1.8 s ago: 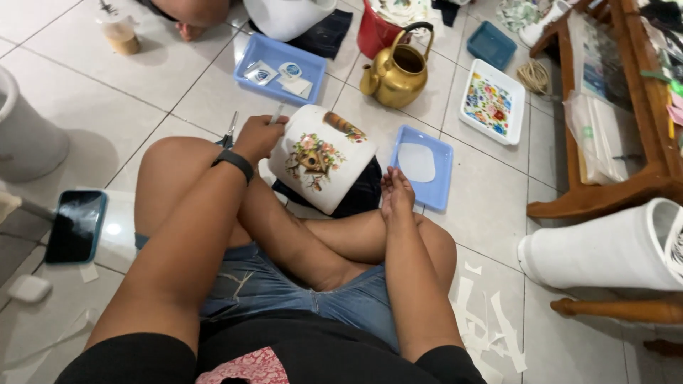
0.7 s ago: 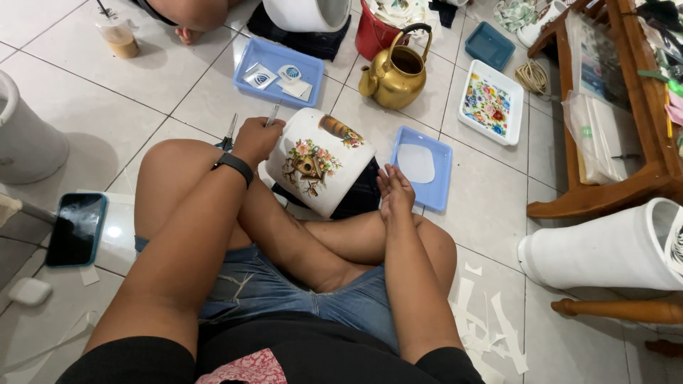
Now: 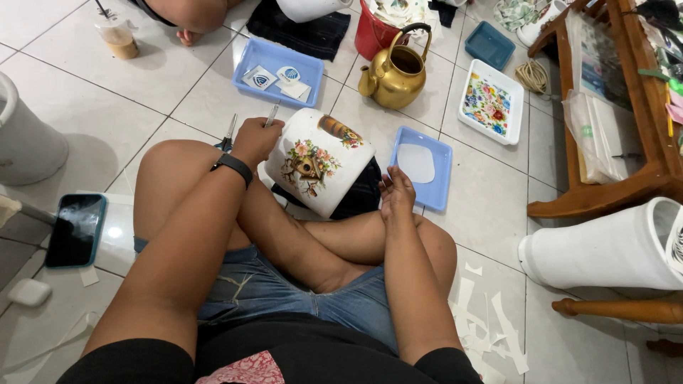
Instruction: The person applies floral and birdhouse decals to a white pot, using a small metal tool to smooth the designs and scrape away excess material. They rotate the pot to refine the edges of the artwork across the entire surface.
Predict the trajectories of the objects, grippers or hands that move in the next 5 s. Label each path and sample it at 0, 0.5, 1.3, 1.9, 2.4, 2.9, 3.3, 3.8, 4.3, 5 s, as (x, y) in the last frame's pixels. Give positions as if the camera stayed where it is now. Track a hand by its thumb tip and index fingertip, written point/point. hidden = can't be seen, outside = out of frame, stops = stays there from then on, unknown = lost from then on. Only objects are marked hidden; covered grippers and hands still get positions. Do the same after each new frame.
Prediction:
white pot with birdhouse decal: (318, 162) (318, 161) (319, 161) (318, 161) (325, 152) (334, 136) (321, 126) (316, 111) (316, 103) (345, 119)
small metal craft knife: (271, 116) (271, 115) (273, 115) (273, 116) (302, 102) (318, 88) (311, 78) (314, 71) (313, 68) (309, 80)
left hand: (278, 131)/(283, 127) (277, 131)/(282, 127) (276, 133)/(282, 127) (277, 135)/(282, 127) (293, 108)/(285, 112) (316, 100)/(297, 102) (308, 101)/(302, 92) (301, 92)/(304, 87) (300, 87)/(304, 83) (319, 94)/(319, 94)
right hand: (395, 164)/(396, 168) (392, 165)/(392, 167) (398, 164)/(395, 164) (391, 166)/(393, 164) (409, 167)/(405, 170) (417, 169)/(415, 169) (450, 129)/(454, 124) unknown

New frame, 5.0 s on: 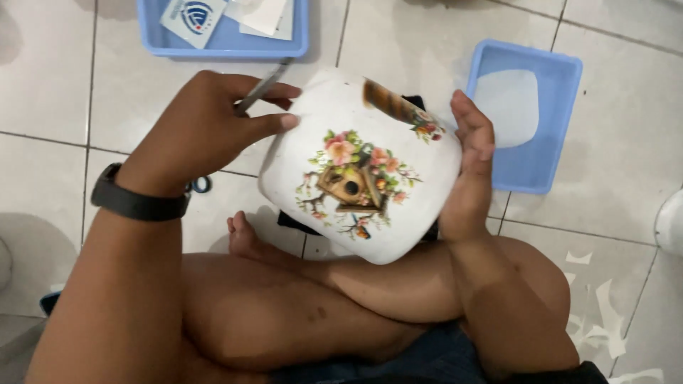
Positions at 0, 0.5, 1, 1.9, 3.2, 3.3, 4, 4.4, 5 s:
white pot with birdhouse decal: (361, 166) (365, 162) (360, 153) (369, 153) (362, 154) (361, 153) (360, 155) (369, 155) (368, 159)
small metal craft knife: (264, 85) (276, 94) (246, 105) (335, 139) (247, 95) (244, 90) (247, 68) (314, 100) (306, 106)
left hand: (295, 120)/(296, 104) (309, 134)/(291, 116) (286, 150)/(263, 119) (349, 172)/(338, 111) (282, 110)/(273, 108) (278, 111)/(259, 118) (251, 80)/(273, 64) (297, 127)/(302, 106) (299, 136)/(296, 113)
right hand: (486, 150)/(460, 103) (475, 140)/(443, 111) (501, 107)/(479, 86) (403, 179)/(457, 95) (410, 192)/(466, 95) (402, 191)/(466, 94) (416, 200)/(463, 138) (414, 206)/(464, 140) (418, 203)/(461, 145)

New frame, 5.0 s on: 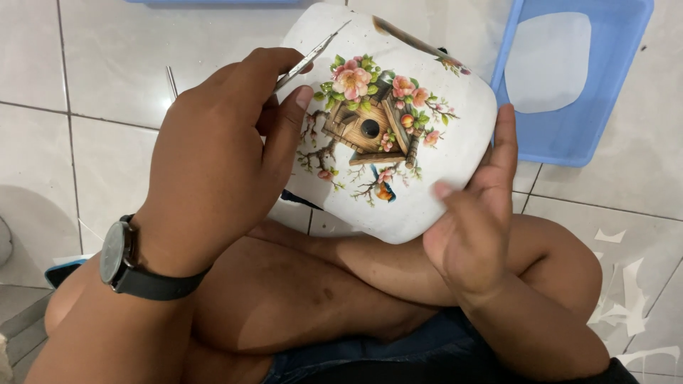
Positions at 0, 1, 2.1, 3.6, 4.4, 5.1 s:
white pot with birdhouse decal: (386, 124) (372, 127) (374, 136) (371, 131) (377, 132) (382, 128)
small metal craft knife: (311, 57) (347, 211) (375, 223) (376, 222) (360, 213) (359, 222)
left hand: (301, 98)/(297, 67) (304, 275)/(321, 197) (356, 280)/(354, 221) (361, 278)/(352, 219) (322, 247)/(340, 200) (314, 259)/(339, 208)
right hand: (446, 180)/(502, 107) (424, 219)/(378, 163) (442, 215)/(378, 172) (438, 211)/(367, 178) (416, 223)/(359, 169) (420, 212)/(384, 161)

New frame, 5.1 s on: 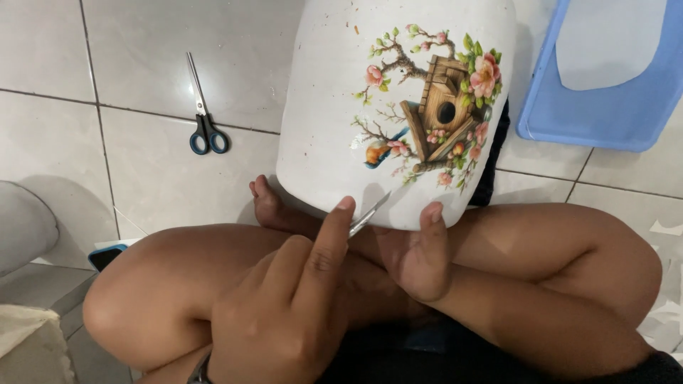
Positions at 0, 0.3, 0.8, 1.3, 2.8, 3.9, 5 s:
small metal craft knife: (368, 215) (376, 204) (397, 198) (399, 193) stops
left hand: (319, 255)/(346, 201) (332, 245)/(354, 196) (332, 234)/(381, 190) (345, 228)/(388, 182) (343, 231)/(393, 183) (349, 240)/(390, 183) (345, 242)/(393, 184)
right hand: (439, 203)/(400, 145) (484, 184)/(465, 117) (453, 188)/(471, 116) (433, 194)/(447, 122) stops

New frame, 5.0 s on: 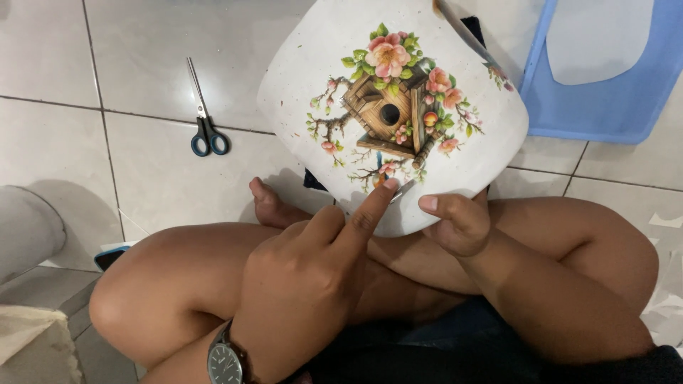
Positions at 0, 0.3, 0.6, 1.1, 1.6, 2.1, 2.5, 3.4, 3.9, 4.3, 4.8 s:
white pot with birdhouse decal: (393, 110) (392, 111) (393, 111) (392, 111) (392, 110) (388, 112) (397, 102) (418, 172) (441, 162) (394, 115) (406, 127)
small metal craft knife: (398, 194) (400, 197) (401, 199) (399, 200) (397, 203) (305, 154) (257, 91) outside outside (212, 230) (253, 125)
left hand: (345, 241)/(388, 184) (348, 243)/(392, 189) (348, 245)/(389, 191) (350, 241)/(387, 190) (352, 242)/(385, 196) (274, 177)/(286, 144) (250, 131)/(249, 84) outside unknown
right hand: (430, 199)/(440, 125) (430, 200)/(438, 124) (429, 199)/(441, 120) (430, 200)/(440, 120) (432, 200)/(437, 120) (420, 185)/(454, 120) (447, 179)/(431, 119) (464, 194)/(442, 131) (535, 145)/(487, 106) (501, 80)/(480, 53) (523, 102)/(498, 68)

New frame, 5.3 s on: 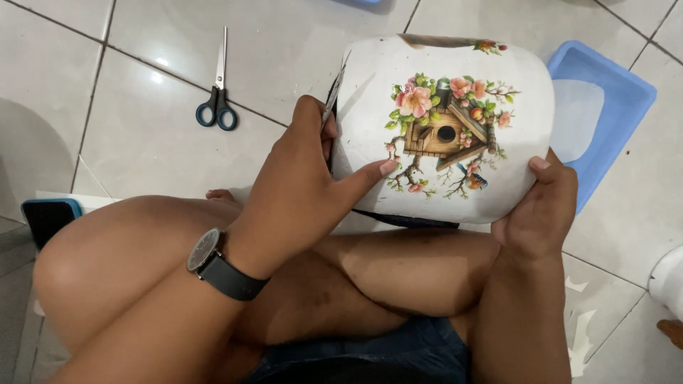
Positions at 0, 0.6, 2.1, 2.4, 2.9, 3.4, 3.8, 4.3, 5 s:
white pot with birdhouse decal: (442, 129) (446, 125) (443, 129) (445, 129) (447, 119) (445, 114) stops
small metal craft knife: (334, 91) (339, 91) (320, 88) (361, 82) (345, 76) (371, 134) (370, 163) stops
left hand: (385, 165)/(328, 146) (374, 174)/(330, 147) (346, 135)/(314, 144) (384, 151)/(329, 122) (358, 133)/(317, 128) (315, 186)/(348, 122) (307, 180)/(336, 152) (310, 178)/(338, 156) (307, 179)/(332, 157)
right hand: (535, 162)/(510, 120) (539, 157)/(512, 112) (547, 124)/(521, 85) (546, 140)/(523, 92) (547, 138)/(524, 90) (543, 142)/(525, 102) (546, 144)/(528, 106) (546, 141)/(527, 97) (547, 140)/(526, 94)

